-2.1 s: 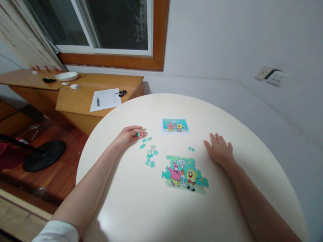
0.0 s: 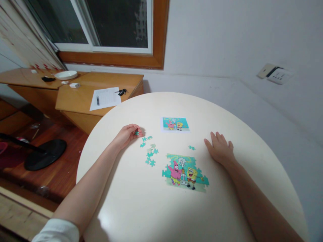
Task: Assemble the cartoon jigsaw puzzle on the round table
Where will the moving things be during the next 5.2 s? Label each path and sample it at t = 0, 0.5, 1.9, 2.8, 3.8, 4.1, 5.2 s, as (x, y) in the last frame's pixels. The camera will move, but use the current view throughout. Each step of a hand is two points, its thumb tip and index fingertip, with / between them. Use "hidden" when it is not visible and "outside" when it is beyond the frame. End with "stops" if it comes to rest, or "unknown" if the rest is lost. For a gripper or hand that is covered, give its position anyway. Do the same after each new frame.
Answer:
turquoise jigsaw piece: (136, 133) (137, 133) (137, 133) (137, 134) (140, 137) (139, 139) (139, 141)
left hand: (138, 129)/(139, 129) (138, 127)/(140, 129) (140, 130)/(140, 129) (142, 130)/(139, 130) (144, 135)/(144, 131) (144, 137)/(145, 132) (133, 131)/(129, 129)

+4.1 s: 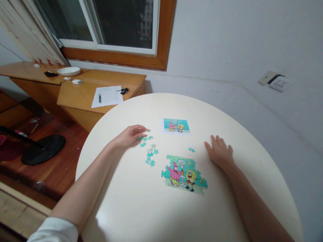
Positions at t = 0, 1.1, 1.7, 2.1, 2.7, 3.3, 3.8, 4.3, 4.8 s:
left hand: (145, 137)/(146, 132) (134, 130)/(130, 128) (134, 130)/(129, 130) (135, 131)/(136, 127) (136, 130)/(136, 129) (136, 130)/(138, 129) (135, 130)/(137, 128) (133, 135)/(134, 132) (141, 147)/(142, 141)
right hand: (207, 143)/(211, 137) (207, 143)/(211, 137) (207, 143)/(211, 137) (207, 143)/(211, 137) (207, 143)/(211, 137) (207, 144)/(212, 138) (205, 143)/(211, 137) (207, 145)/(210, 139) (208, 156)/(210, 147)

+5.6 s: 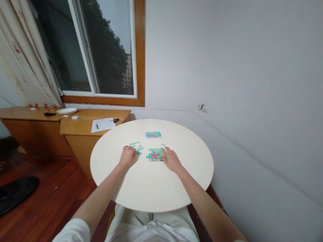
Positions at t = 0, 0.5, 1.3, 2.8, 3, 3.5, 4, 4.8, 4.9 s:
pale green and turquoise jigsaw piece: (138, 143) (138, 143) (138, 143) hidden (140, 142) (151, 147) (151, 151) (150, 155) (150, 155)
left hand: (133, 153)/(136, 155) (133, 154)/(136, 156) (128, 152)/(132, 153) (138, 143)/(139, 143) (139, 143)/(141, 143) (151, 146)/(151, 148) (151, 151)/(151, 153) (150, 157)/(151, 157) (149, 157)/(150, 157)
right hand: (162, 155)/(162, 149) (162, 158)/(160, 154) (171, 152)/(167, 152) (155, 165)/(154, 157) (157, 164)/(155, 157) (160, 153)/(158, 150) (158, 153)/(155, 150) stops

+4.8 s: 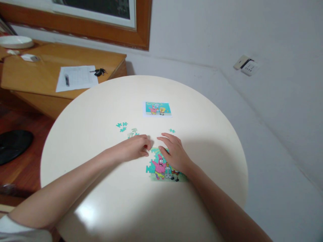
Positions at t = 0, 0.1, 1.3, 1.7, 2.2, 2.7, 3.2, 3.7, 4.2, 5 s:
pale green and turquoise jigsaw piece: (148, 152) (148, 152) (152, 146) (151, 151) stops
left hand: (147, 154)/(148, 153) (146, 154)/(147, 154) (151, 147)/(150, 150) (147, 152)/(149, 156) (147, 152)/(148, 156) (149, 152)/(148, 155) (150, 152)/(148, 156) (149, 151)/(149, 157) (147, 151)/(147, 156) (151, 146)/(150, 152)
right hand: (161, 146)/(157, 139) (161, 146)/(157, 139) (161, 146)/(156, 139) (160, 147)/(157, 139) (160, 147)/(156, 139) (160, 147)/(156, 139) (160, 147)/(156, 139) (160, 147)/(156, 139) (162, 145)/(157, 138) (182, 133)/(176, 132)

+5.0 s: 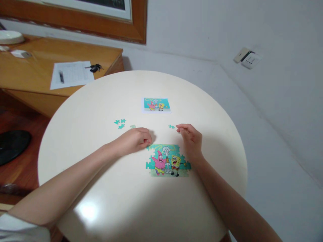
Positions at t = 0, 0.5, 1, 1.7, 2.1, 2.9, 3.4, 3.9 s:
left hand: (150, 142)/(149, 148) (155, 141)/(158, 141) (166, 180)/(173, 154) (169, 178)/(177, 156) (170, 173)/(178, 151) (165, 161)/(169, 144) (147, 129)/(149, 121) (129, 120)/(129, 121)

